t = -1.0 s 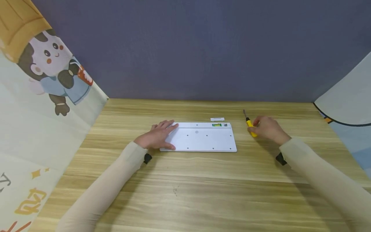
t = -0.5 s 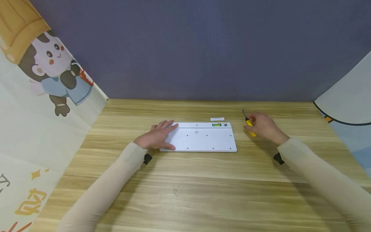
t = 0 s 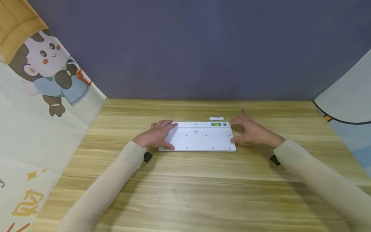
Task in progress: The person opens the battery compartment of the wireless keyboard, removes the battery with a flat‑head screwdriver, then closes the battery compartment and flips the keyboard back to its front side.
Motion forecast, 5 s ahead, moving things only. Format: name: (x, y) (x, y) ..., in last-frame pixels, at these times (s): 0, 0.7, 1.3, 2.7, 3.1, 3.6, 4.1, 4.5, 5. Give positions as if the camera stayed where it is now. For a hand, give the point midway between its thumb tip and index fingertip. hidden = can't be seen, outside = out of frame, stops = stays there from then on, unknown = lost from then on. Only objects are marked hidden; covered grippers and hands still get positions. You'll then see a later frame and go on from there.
left hand: (177, 136) (199, 138) (211, 137) (220, 132) (220, 132) (220, 132) (222, 128) (221, 128) (223, 124)
right hand: (233, 131) (229, 140) stops

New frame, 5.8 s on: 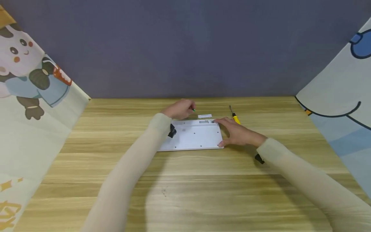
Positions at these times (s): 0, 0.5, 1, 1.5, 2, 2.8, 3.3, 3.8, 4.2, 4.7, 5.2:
green battery: (194, 111) (177, 109) (158, 111) (150, 116) (151, 115) (159, 113) (159, 113) (159, 113) (170, 113) (172, 113) (174, 113)
left hand: (195, 111) (181, 109) (163, 109) (157, 112) (156, 113) (155, 111) (156, 115) (169, 117) (175, 116) unknown
right hand: (218, 133) (218, 133) (218, 133) (218, 133) (218, 134) (218, 134) (216, 127) (212, 124) stops

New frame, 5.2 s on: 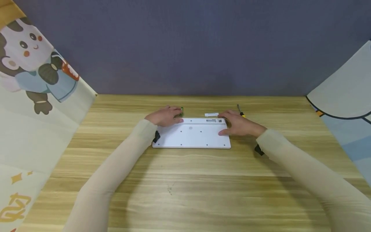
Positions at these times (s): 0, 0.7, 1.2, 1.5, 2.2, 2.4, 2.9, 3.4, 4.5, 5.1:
left hand: (185, 115) (176, 119) (168, 127) (165, 132) (165, 133) unknown
right hand: (220, 124) (218, 113) (215, 114) (215, 115) (217, 116) (217, 119) (218, 119) (218, 122) (204, 131) (190, 133)

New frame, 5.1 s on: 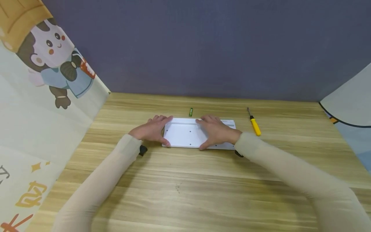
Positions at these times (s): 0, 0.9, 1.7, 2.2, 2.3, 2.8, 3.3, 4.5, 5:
white wireless keyboard: (200, 133) (200, 130) (202, 126) (199, 121) (199, 120) (196, 113) (200, 111) (213, 117) (220, 118)
left hand: (172, 131) (170, 126) (171, 114) (169, 106) (170, 104) (184, 87) (200, 83) (219, 94) (227, 102)
right hand: (199, 134) (194, 132) (198, 125) (199, 122) (199, 121) (199, 118) (203, 114) (224, 98) (237, 97)

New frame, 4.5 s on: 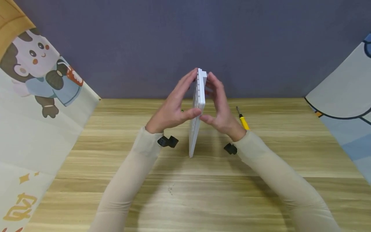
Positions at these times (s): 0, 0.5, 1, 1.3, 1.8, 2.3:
white wireless keyboard: (198, 111) (205, 111) (216, 110) (221, 114) (221, 123) (209, 127)
left hand: (201, 88) (210, 96) (220, 107) (220, 117) (215, 127) (202, 130)
right hand: (207, 92) (219, 90) (238, 88) (249, 94) (258, 111) (244, 123)

